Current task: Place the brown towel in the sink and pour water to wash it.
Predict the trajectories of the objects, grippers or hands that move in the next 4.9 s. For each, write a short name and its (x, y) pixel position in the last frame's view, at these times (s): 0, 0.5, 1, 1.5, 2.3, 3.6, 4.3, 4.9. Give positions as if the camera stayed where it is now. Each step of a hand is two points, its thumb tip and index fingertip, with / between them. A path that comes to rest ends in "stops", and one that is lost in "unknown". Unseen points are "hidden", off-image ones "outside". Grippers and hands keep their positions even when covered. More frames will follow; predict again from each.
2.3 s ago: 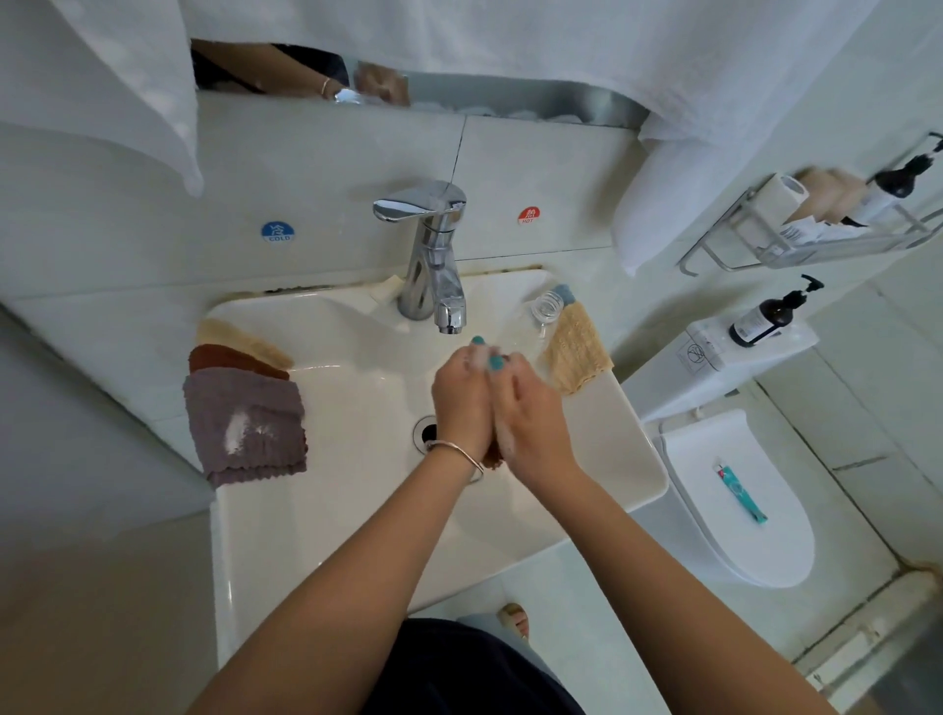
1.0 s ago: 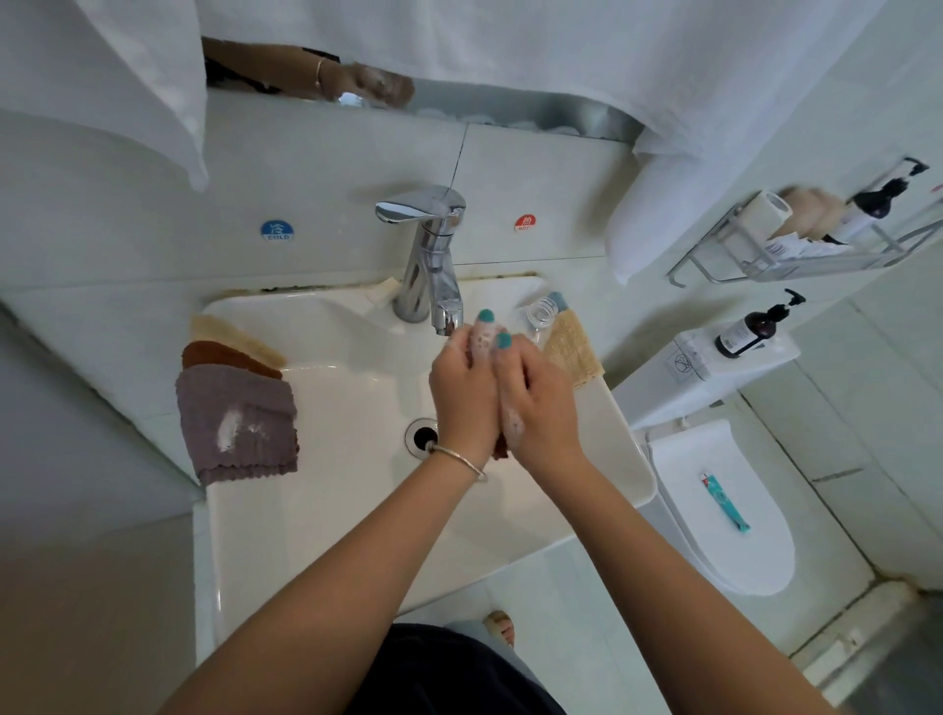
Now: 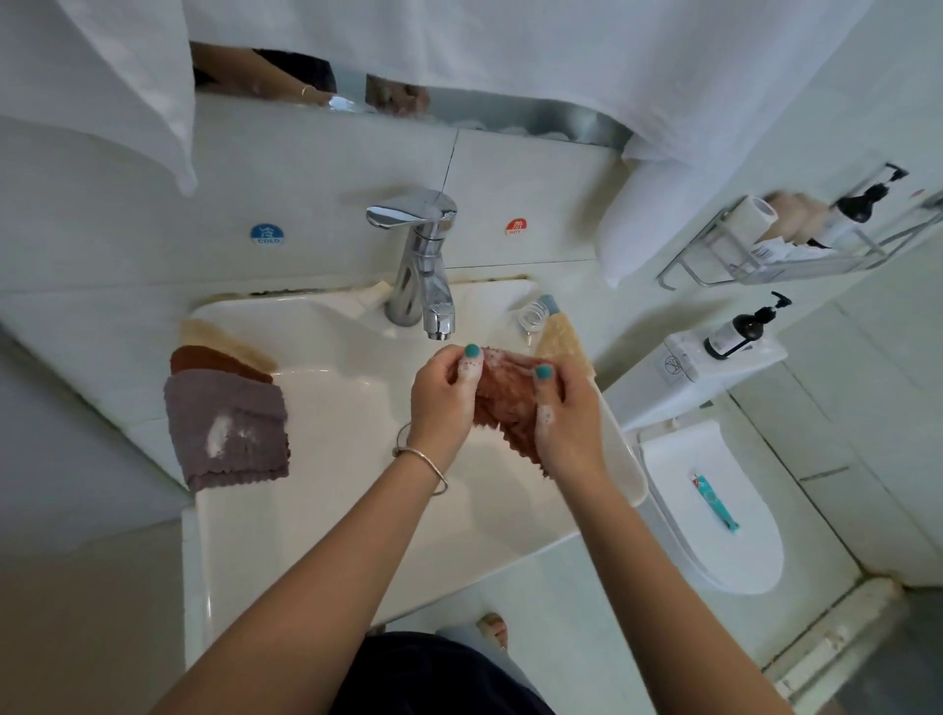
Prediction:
wet brown towel: (505, 401) (470, 466) (467, 470) (464, 461) (490, 416) (486, 468) (483, 469) (459, 470)
left hand: (477, 344)/(486, 369) (469, 356)/(473, 392) (465, 372)/(465, 398) (456, 357)/(457, 382) (457, 363)/(455, 402) (471, 362)/(475, 393) (466, 360)/(476, 398) (448, 361)/(445, 391)
right hand: (541, 361)/(522, 371) (477, 369)/(485, 412) (472, 375)/(482, 412) (469, 375)/(463, 392) (520, 373)/(506, 371) (483, 376)/(495, 412) (483, 372)/(488, 404) (457, 373)/(469, 408)

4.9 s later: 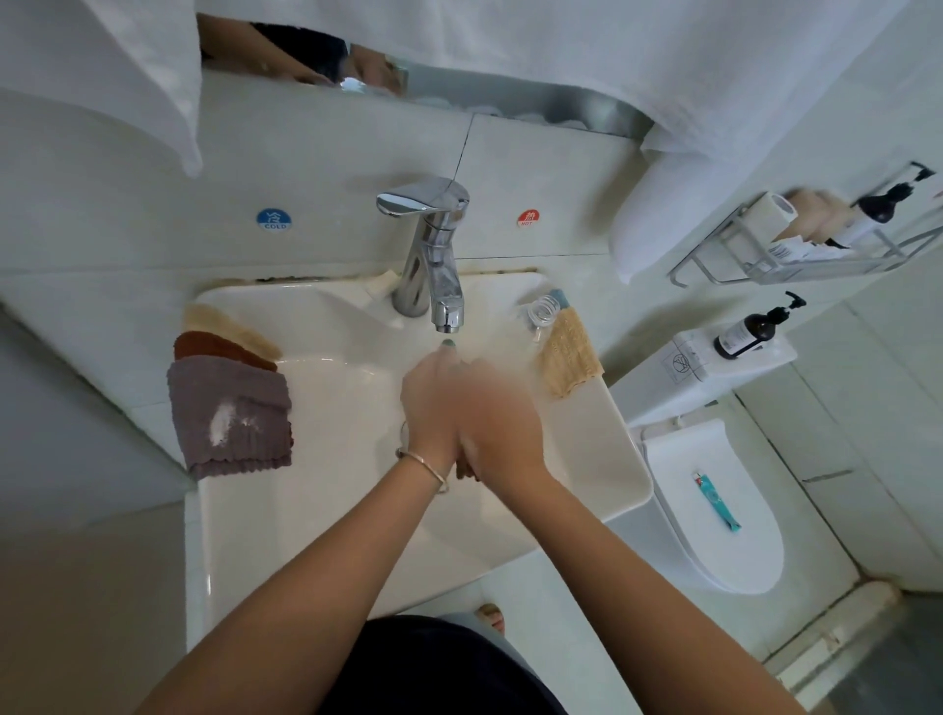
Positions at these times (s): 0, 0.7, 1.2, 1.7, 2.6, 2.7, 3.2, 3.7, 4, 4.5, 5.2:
wet brown towel: (464, 466) (505, 421) (476, 458) (480, 471) (530, 402) (536, 390) (499, 438) (491, 462) (504, 424) (447, 444) (430, 431)
left hand: (455, 355)/(452, 386) (480, 377)/(481, 382) (481, 363)/(472, 393) (475, 367)/(472, 399) (526, 335)/(528, 368) (504, 325)/(513, 354) (494, 351)/(494, 379) (487, 359)/(493, 393) (488, 380)/(484, 396) (421, 411)/(420, 398) (412, 398)/(404, 383)
right hand: (465, 368)/(476, 403) (545, 361)/(536, 374) (486, 371)/(498, 407) (487, 365)/(496, 402) (564, 324)/(544, 368) (569, 331)/(556, 359) (510, 361)/(514, 401) (511, 367)/(509, 402) (542, 381)/(539, 377) (502, 444)/(488, 421) (464, 444)/(467, 411)

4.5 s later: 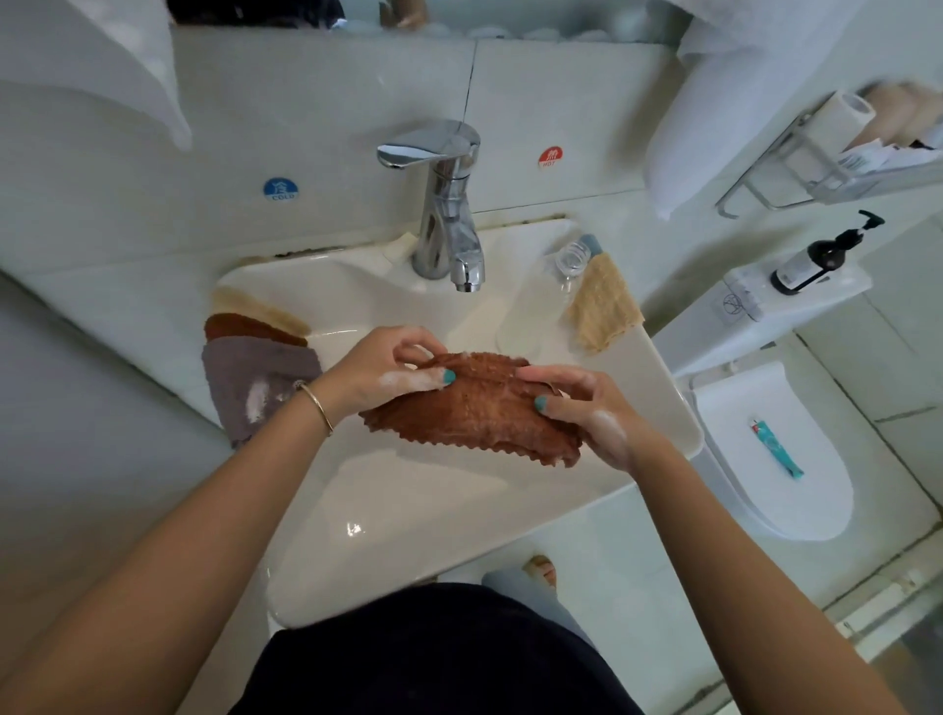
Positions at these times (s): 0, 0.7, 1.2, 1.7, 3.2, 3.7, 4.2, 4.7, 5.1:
wet brown towel: (479, 407) (463, 395) (465, 391) (469, 396) (465, 399) (453, 427) (434, 436) (448, 396) (458, 353)
left hand: (450, 376)/(447, 363) (442, 363)/(433, 349) (450, 406)/(431, 361) (454, 410)/(433, 358) (447, 418)/(427, 365) (445, 448)/(409, 397) (433, 450)/(389, 400) (435, 398)/(413, 400) (443, 329)/(449, 330)
right hand: (536, 404)/(519, 381) (499, 406)/(499, 372) (497, 395)/(501, 358) (446, 206)/(454, 140) (409, 176)/(400, 115) (491, 384)/(489, 365) (451, 435)/(464, 409) (465, 377)/(463, 371) (455, 333)/(447, 333)

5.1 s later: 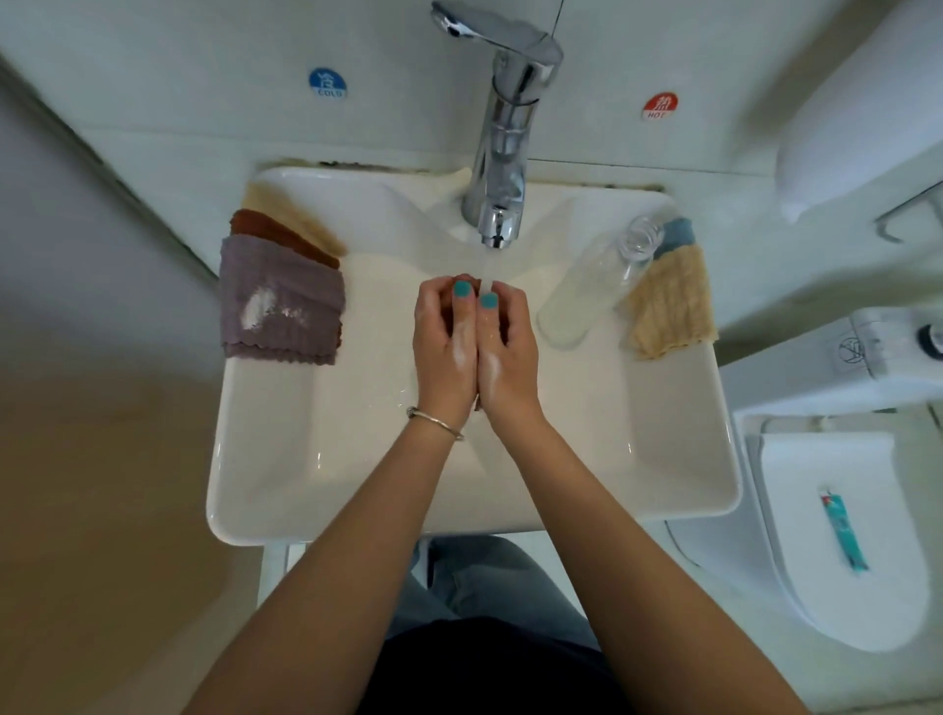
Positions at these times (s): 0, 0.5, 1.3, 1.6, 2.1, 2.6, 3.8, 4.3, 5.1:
wet brown towel: (474, 317) (478, 363) (461, 309) (460, 322) (472, 346) (485, 370) (472, 326) (474, 330) (478, 379)
left hand: (465, 285)/(470, 288) (452, 276)/(465, 310) (446, 280)/(442, 283) (471, 303)/(439, 266) (455, 260)/(468, 289) (479, 259)/(483, 309) (461, 278)/(456, 278) (448, 257)/(440, 278) (455, 249)/(471, 297)
right hand: (476, 293)/(470, 291) (481, 286)/(472, 304) (492, 302)/(480, 306) (496, 302)/(491, 287) (474, 259)/(472, 292) (505, 285)/(504, 321) (477, 285)/(485, 274) (497, 269)/(483, 280) (485, 255)/(467, 300)

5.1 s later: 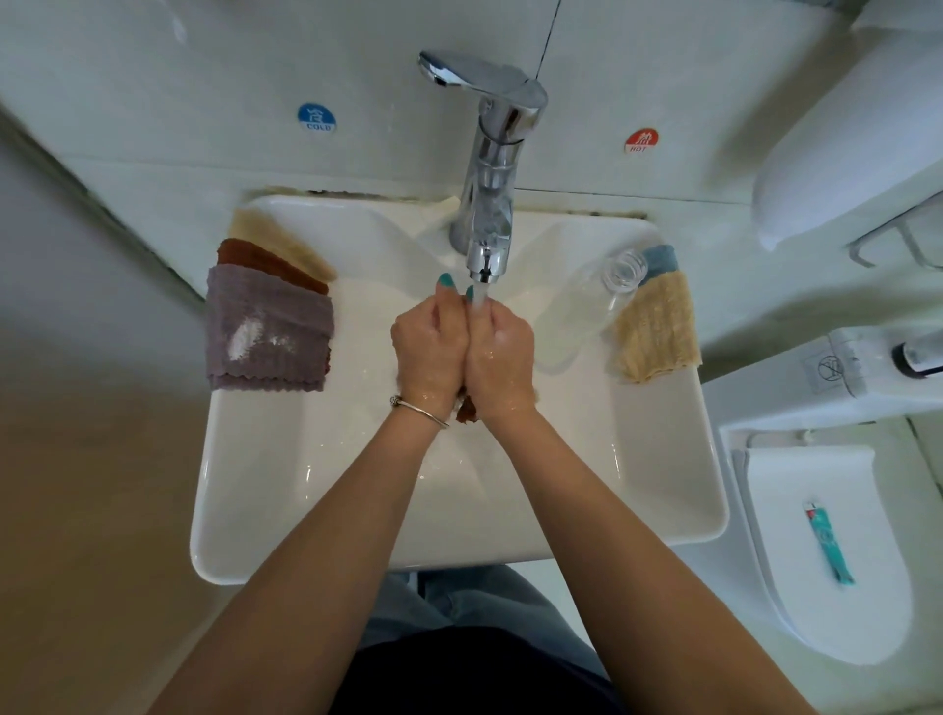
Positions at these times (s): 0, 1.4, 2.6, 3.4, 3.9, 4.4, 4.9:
wet brown towel: (467, 408) (491, 352) (452, 303) (475, 376) (472, 361) (458, 351) (464, 357)
left hand: (444, 279)/(460, 328) (489, 302)/(492, 311) (443, 299)/(451, 305) (459, 281)/(471, 321) (472, 298)/(467, 301) (433, 299)/(433, 298) (450, 300)/(460, 314)
right hand: (474, 285)/(456, 329) (509, 313)/(499, 303) (461, 308)/(450, 322) (484, 298)/(475, 324) (484, 317)/(478, 319) (475, 327)/(473, 319) (482, 331)/(479, 321)

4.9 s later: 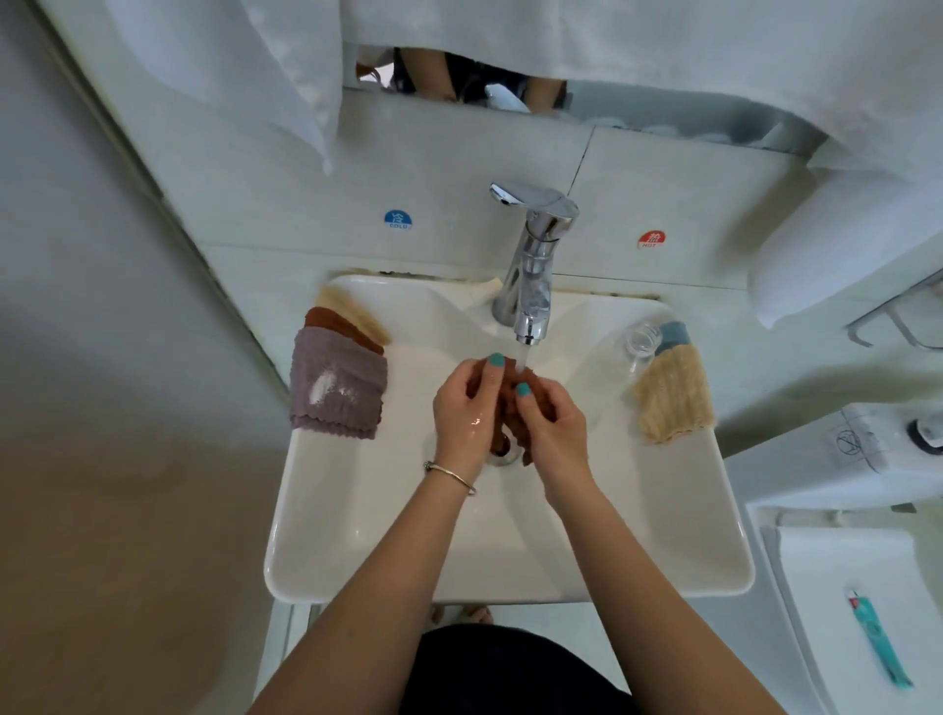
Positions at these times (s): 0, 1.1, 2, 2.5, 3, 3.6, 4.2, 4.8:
wet brown towel: (507, 408) (512, 412) (530, 413) (502, 354) (523, 446) (500, 387) (506, 371) (511, 385)
left hand: (496, 359)/(505, 371) (499, 371)/(507, 369) (516, 359)/(522, 387) (492, 355)/(502, 367) (517, 348)/(518, 383) (484, 347)/(483, 346) (504, 341)/(505, 365) (502, 346)/(505, 386)
right hand: (522, 387)/(519, 378) (511, 382)/(524, 367) (541, 379)/(533, 367) (499, 352)/(501, 374) (530, 358)/(522, 392) (517, 366)/(508, 365) (515, 347)/(505, 359) (521, 357)/(515, 395)

